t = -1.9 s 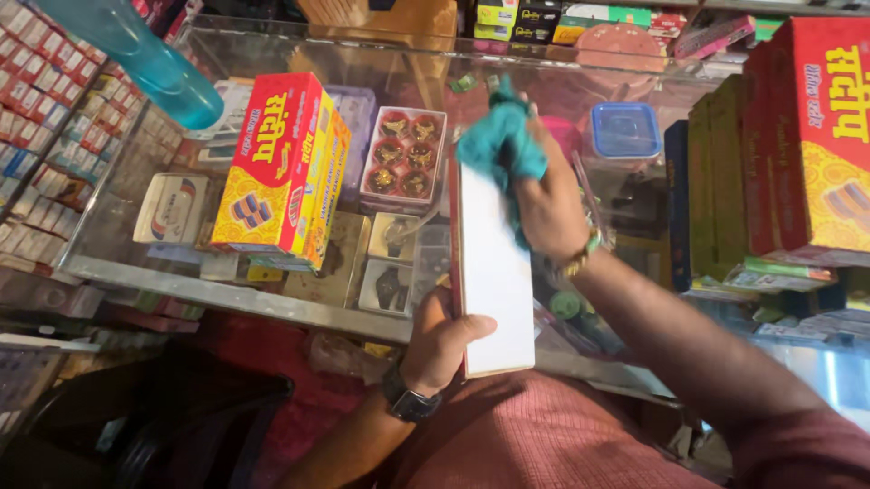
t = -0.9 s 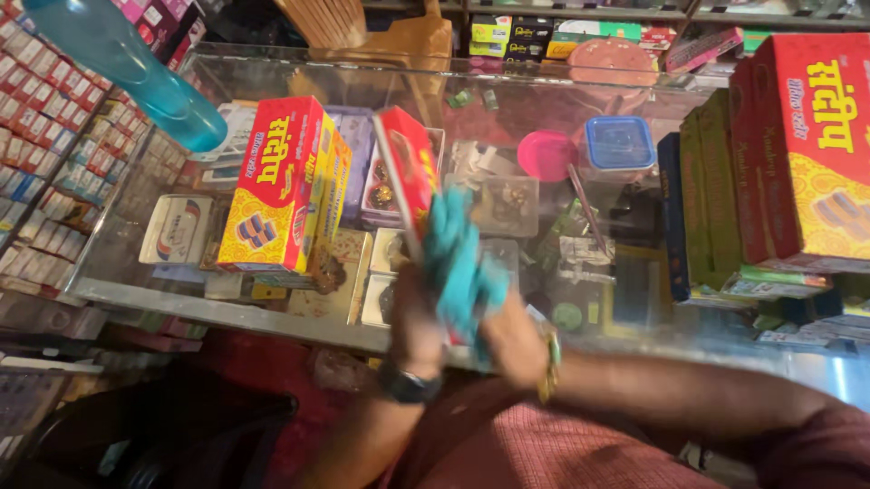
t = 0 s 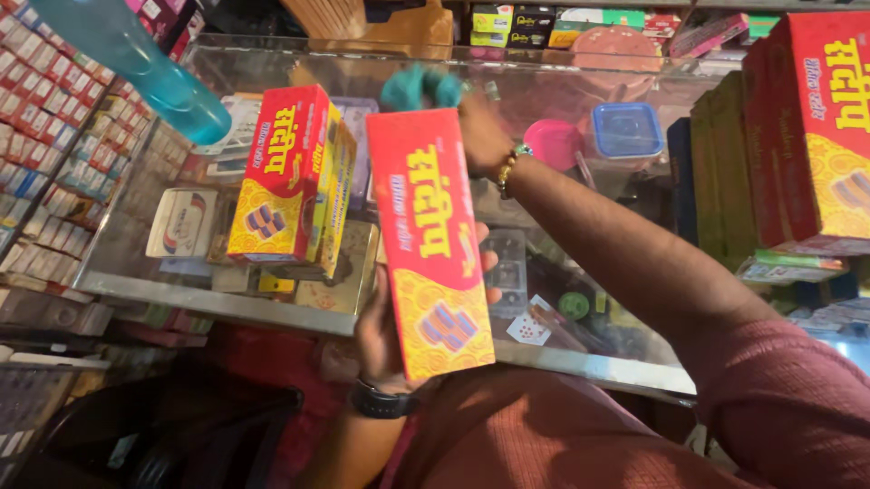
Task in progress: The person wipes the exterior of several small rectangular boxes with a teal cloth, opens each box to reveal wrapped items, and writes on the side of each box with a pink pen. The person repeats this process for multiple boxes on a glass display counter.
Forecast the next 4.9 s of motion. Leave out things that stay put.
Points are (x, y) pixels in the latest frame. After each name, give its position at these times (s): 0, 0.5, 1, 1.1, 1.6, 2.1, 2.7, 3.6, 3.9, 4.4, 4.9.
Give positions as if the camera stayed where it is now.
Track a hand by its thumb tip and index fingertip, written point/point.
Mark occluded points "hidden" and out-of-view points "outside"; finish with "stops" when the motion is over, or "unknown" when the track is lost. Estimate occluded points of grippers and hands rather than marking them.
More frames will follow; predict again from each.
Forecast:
teal cloth: (419, 91) (398, 185) stops
red and yellow bangle box: (430, 242) (465, 245) (486, 233) (485, 232) (486, 236) (487, 260) (490, 266) (480, 242) (487, 239) (494, 233) (489, 221)
left hand: (375, 264)/(441, 217) (449, 256)/(416, 210) (464, 250)/(443, 192) (449, 245)/(440, 191) (422, 255)/(437, 223) (472, 239)/(464, 201) (462, 212)/(455, 207) (435, 258)/(454, 225) (512, 287)/(465, 219) (523, 281)/(490, 218) (487, 261)/(490, 223)
right hand: (428, 124)/(425, 110) (515, 216)/(452, 223) (529, 220)/(480, 220) (533, 214)/(479, 217) (518, 225)/(500, 200) (509, 245)/(480, 214) (507, 246)/(478, 221) (500, 228)/(510, 194) (513, 228)/(515, 182) (512, 233)/(530, 179) (563, 204)/(595, 160)

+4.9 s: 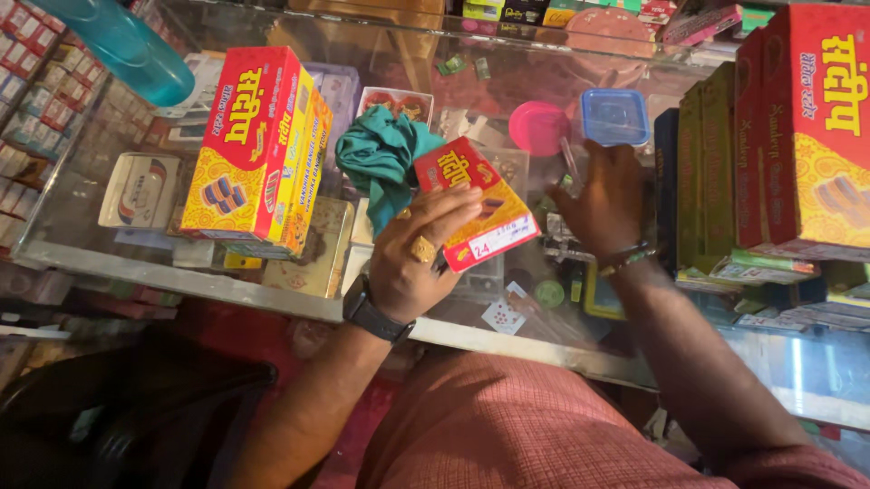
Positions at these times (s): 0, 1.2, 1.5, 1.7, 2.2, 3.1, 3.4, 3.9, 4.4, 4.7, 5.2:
teal cloth: (381, 156) (381, 156) (381, 156) (381, 156) (381, 156) (381, 156) (381, 156) (381, 156) (416, 190) (468, 221) (463, 245)
red and yellow bangle box: (476, 204) (469, 196) (469, 195) (468, 196) (466, 195) (488, 203) (581, 212) (612, 212) stops
pink pen: (570, 163) (617, 271) (622, 271) (617, 270) (628, 263) (647, 274) (735, 355) (592, 236) (465, 219) stops
left hand: (472, 247)/(477, 206) (490, 231)/(499, 217) (487, 230)/(499, 216) (489, 231)/(498, 216) (485, 231)/(494, 217) (490, 234)/(500, 224) (563, 278)/(578, 265) (535, 235)/(566, 200) (388, 196)/(381, 180) (483, 281)/(489, 261) (284, 172)/(222, 118)
right hand: (552, 187)/(587, 142) (528, 227)/(549, 219) (526, 225)/(547, 217) (520, 228)/(542, 221) (531, 218)/(554, 213) (607, 214)/(604, 189) (685, 272)/(675, 249) (565, 271)/(560, 304) (509, 223)/(542, 226) (507, 208)/(468, 212) (498, 238)/(478, 228)

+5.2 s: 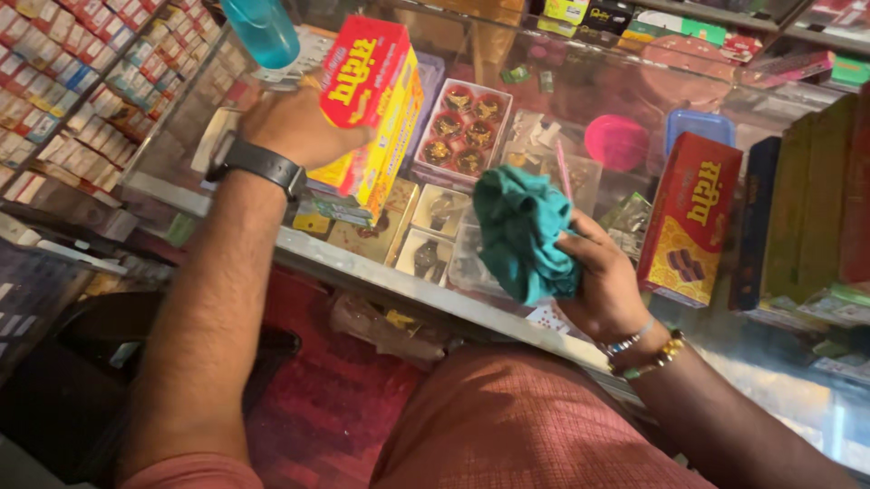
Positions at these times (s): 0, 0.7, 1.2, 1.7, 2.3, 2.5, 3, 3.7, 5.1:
teal cloth: (525, 231) (515, 275) (442, 239) (471, 185) (500, 194) (482, 271) (514, 259) (535, 280) (511, 245)
red and yellow bangle box: (351, 102) (487, 217) (461, 243) (459, 257) (477, 227) (477, 199) (508, 210) (497, 189) (465, 218)
left hand: (368, 134)/(320, 76) (441, 263)/(442, 234) (444, 285)/(439, 266) (449, 300)/(444, 258) (454, 293)/(447, 242) (440, 269)/(447, 234) (486, 279)/(469, 205) (486, 233)/(489, 205) (484, 280)/(493, 229)
right hand: (561, 230)/(541, 218) (511, 225)/(493, 214) (444, 242)/(446, 179) (490, 191)/(468, 152) (489, 175)/(522, 116) (479, 266)/(512, 213) (546, 212)/(516, 215) (508, 266)/(503, 248) (477, 234)/(466, 207)

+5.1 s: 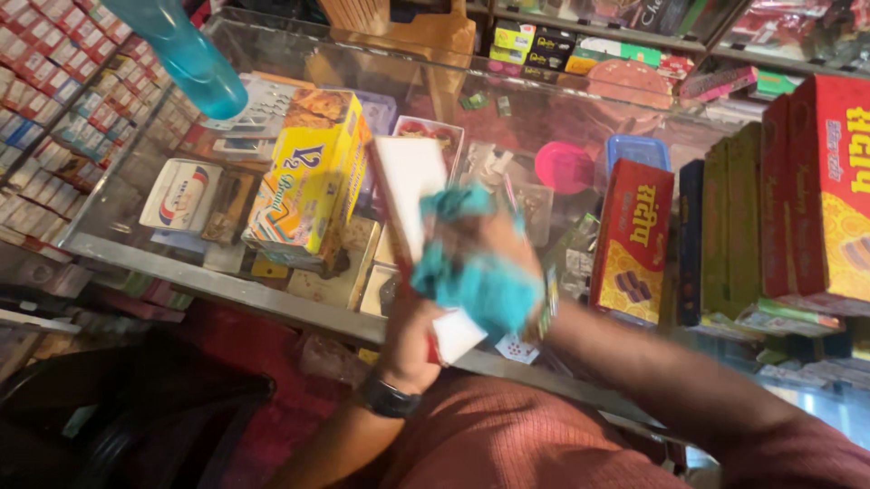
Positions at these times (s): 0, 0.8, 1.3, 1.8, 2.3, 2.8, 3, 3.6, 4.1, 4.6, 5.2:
teal cloth: (473, 265) (456, 166) (435, 216) (459, 294) (446, 286) (390, 276) (391, 263) (422, 234) (405, 133) (374, 168) (374, 168)
red and yellow bangle box: (424, 244) (457, 257) (420, 235) (399, 209) (437, 234) (442, 217) (428, 213) (424, 232) (391, 283) (456, 236) (457, 230)
left hand: (447, 303)/(454, 251) (454, 321)/(468, 287) (440, 278)/(432, 239) (408, 243)/(389, 208) (426, 248)/(459, 241) (409, 269)/(426, 227) (397, 226)/(430, 215) (410, 249)/(455, 238) (326, 279)/(415, 249) (469, 266)/(423, 197) (422, 248)/(413, 195)
right hand: (439, 257)/(427, 231) (471, 229)/(472, 157) (451, 274)/(448, 219) (468, 287)/(468, 228) (461, 296)/(464, 233) (425, 324)/(414, 262) (445, 322)/(418, 272) (436, 298)/(440, 221) (432, 123)/(419, 141) (499, 218)/(444, 216) (505, 213)/(456, 215)

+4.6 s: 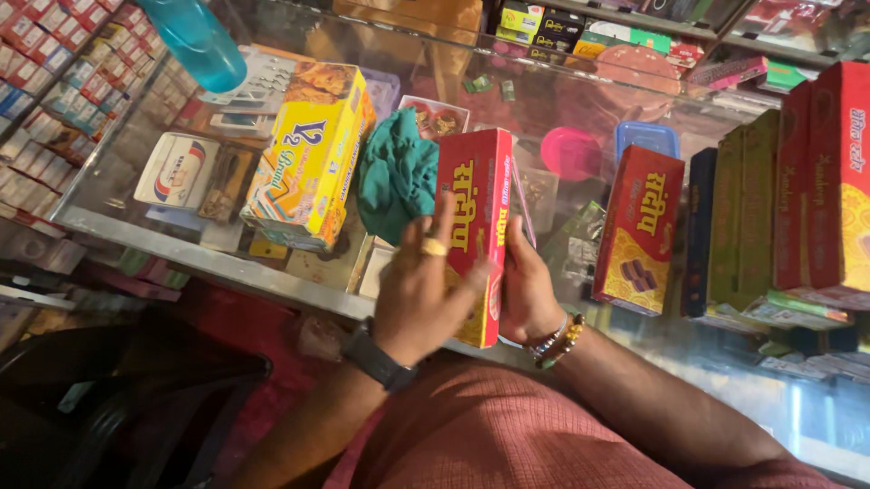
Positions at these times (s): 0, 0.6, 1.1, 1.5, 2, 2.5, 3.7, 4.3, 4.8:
red and yellow bangle box: (472, 234) (473, 227) (480, 232) (453, 293) (470, 244) (467, 204) (470, 195) stops
pink pen: (523, 204) (523, 204) (523, 204) (523, 204) (523, 204) hidden (615, 252) (624, 249) (627, 246)
left hand: (486, 266)/(440, 191) (437, 245)/(428, 189) (508, 296)/(471, 215) (448, 177)/(429, 191) (475, 328)/(499, 269) (475, 239)/(486, 235) (483, 237)/(502, 222) stops
right hand: (518, 216)/(459, 212) (523, 211)/(471, 210) (495, 223)/(473, 208) (462, 318)/(448, 266) (501, 216)/(473, 211) (522, 209)/(526, 216) (529, 225)/(545, 220) (538, 221)/(550, 216) (538, 221)/(552, 219)

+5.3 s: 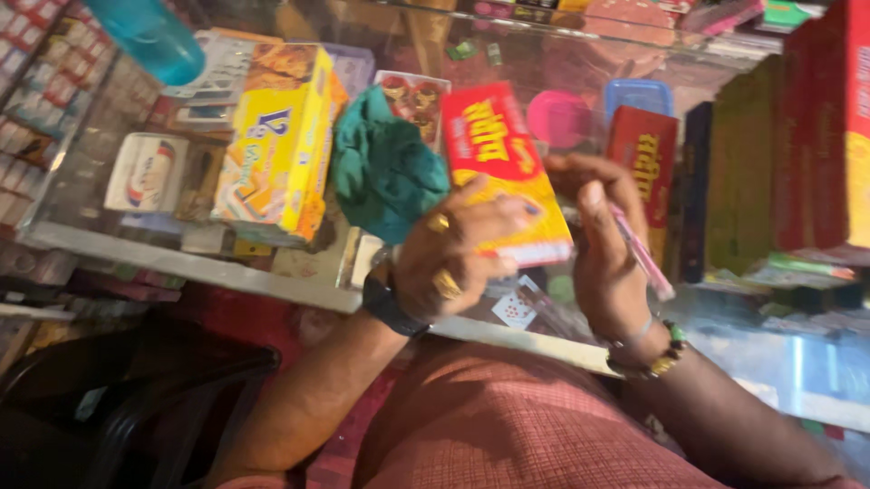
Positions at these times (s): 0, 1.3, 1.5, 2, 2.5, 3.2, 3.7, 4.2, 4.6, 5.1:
teal cloth: (383, 166) (393, 150) (389, 147) (479, 210) (488, 240) (499, 272) (496, 137) (494, 152) (480, 142) (469, 269)
red and yellow bangle box: (503, 174) (658, 188) stops
yellow V2 box: (276, 136) (276, 136) (276, 136) (276, 136) (276, 137) (444, 208) (453, 239) (456, 252) (474, 232) (475, 194)
pink pen: (636, 247) (500, 213) (348, 164) stops
left hand: (500, 251)/(505, 254) (433, 207)/(408, 152) (387, 191)/(390, 170) (489, 278)/(484, 247) (305, 172)/(239, 99) (409, 252)/(410, 229) (449, 284)/(440, 258) (448, 282)/(433, 241) (463, 276)/(445, 217) (442, 225)/(456, 194)
right hand: (595, 189)/(578, 161) (495, 260)/(520, 286) (471, 213)/(503, 231) (513, 209)/(487, 194) (506, 225)/(494, 202) (478, 241)/(487, 227) (483, 153)/(488, 116) (468, 197)/(480, 143) (495, 180)/(508, 122) (494, 305)/(489, 268)

